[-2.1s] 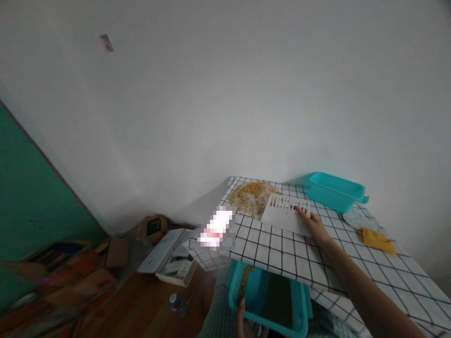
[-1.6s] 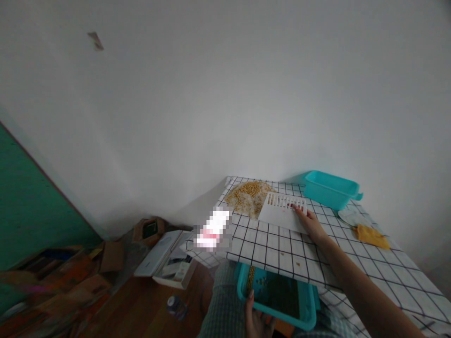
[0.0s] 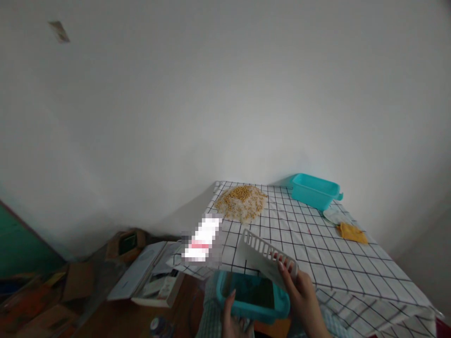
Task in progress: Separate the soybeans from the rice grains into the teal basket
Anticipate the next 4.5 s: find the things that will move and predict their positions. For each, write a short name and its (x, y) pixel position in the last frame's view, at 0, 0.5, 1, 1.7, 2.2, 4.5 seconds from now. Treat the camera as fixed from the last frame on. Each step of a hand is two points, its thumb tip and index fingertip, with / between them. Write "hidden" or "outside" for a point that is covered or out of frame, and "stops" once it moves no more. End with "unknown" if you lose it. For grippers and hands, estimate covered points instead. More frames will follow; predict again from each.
white slotted plastic scraper: (264, 256) (284, 200) (281, 201) (279, 204) stops
teal basket with dark green contents: (252, 296) (251, 294) (256, 297) (262, 302) stops
right hand: (280, 265)/(272, 259) (294, 201)/(290, 204) (294, 199)/(290, 200) (290, 200)/(286, 201) stops

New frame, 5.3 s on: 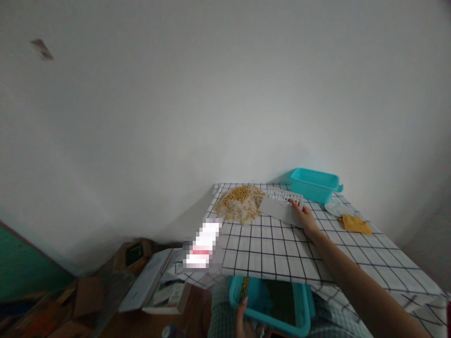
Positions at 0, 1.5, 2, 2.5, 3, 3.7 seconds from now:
white slotted plastic scraper: (280, 207) (288, 222) (285, 251) (298, 221) (289, 230) (288, 269)
teal basket with dark green contents: (271, 304) (275, 302) (270, 300) (271, 300) (282, 299) (269, 299)
left hand: (244, 296)/(250, 300) (248, 292)/(255, 292) (246, 295)/(250, 292) (245, 296)/(249, 294) (255, 287)/(261, 285) (244, 290)/(250, 289)
right hand: (292, 202)/(288, 202) (300, 221)/(296, 221) (294, 254)/(296, 235) (310, 220)/(307, 214) (303, 225)/(299, 224) (307, 264)/(298, 257)

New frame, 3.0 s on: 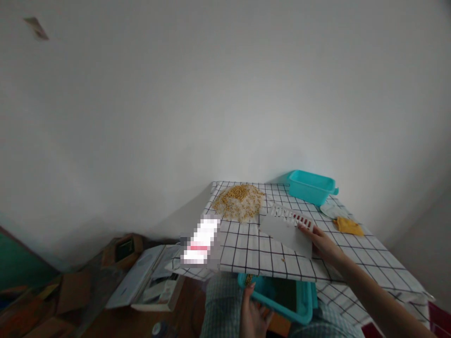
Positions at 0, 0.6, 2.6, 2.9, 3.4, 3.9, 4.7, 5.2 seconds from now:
white slotted plastic scraper: (286, 229) (286, 265) (277, 198) (274, 199) (282, 201) (275, 203) (272, 207) (282, 205)
teal basket with dark green contents: (277, 296) (265, 295) hidden (268, 302) stops
left hand: (251, 284)/(256, 282) (241, 286)/(246, 285) unknown
right hand: (300, 224)/(296, 223) (304, 260)/(295, 255) (280, 196)/(281, 194) (281, 197)/(281, 195) (286, 198)/(285, 195) (277, 200)/(277, 192) (276, 206)/(277, 195) (288, 202)/(287, 197)

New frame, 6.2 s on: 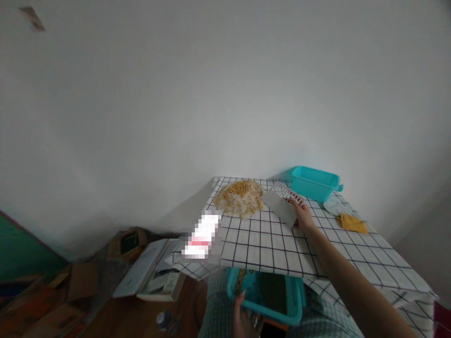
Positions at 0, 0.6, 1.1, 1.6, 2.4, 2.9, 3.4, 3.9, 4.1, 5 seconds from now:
white slotted plastic scraper: (283, 205) (282, 205) (280, 203) (279, 207) (284, 206) (284, 208) (280, 210) (281, 210) (279, 213) (297, 235)
right hand: (291, 198)/(288, 198) (291, 198)/(288, 198) (290, 196)/(285, 195) (289, 198)/(284, 199) (293, 198)/(289, 199) (292, 199)/(288, 202) (291, 200)/(286, 201) (290, 201)/(285, 204) (288, 202)/(283, 204) (309, 229)/(309, 218)

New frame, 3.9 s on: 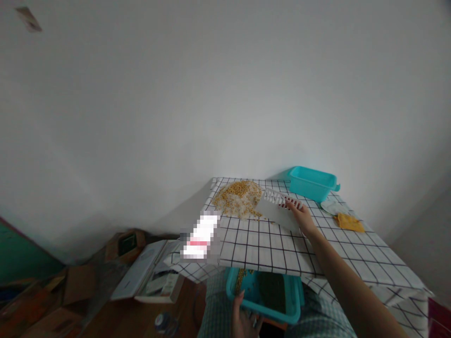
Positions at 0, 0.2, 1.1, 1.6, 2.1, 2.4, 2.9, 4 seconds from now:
white slotted plastic scraper: (279, 210) (277, 213) (295, 234) (283, 238) (285, 232) (284, 226) (284, 244) (261, 243)
teal basket with dark green contents: (264, 295) (264, 295) (264, 295) (264, 294) (260, 291) (255, 288) (252, 287) (248, 286)
left hand: (240, 293)/(242, 291) (240, 293)/(243, 290) (238, 293)/(242, 291) (239, 293)/(243, 289) (236, 292)/(240, 289) (231, 290)/(235, 286) (229, 286)/(233, 282) (226, 285)/(229, 281)
right hand: (287, 201)/(283, 204) (286, 202)/(281, 203) (307, 229)/(307, 218) (294, 233)/(294, 221) (297, 229)/(294, 220) (296, 219)/(291, 217) (298, 236)/(292, 235) (274, 229)/(268, 232)

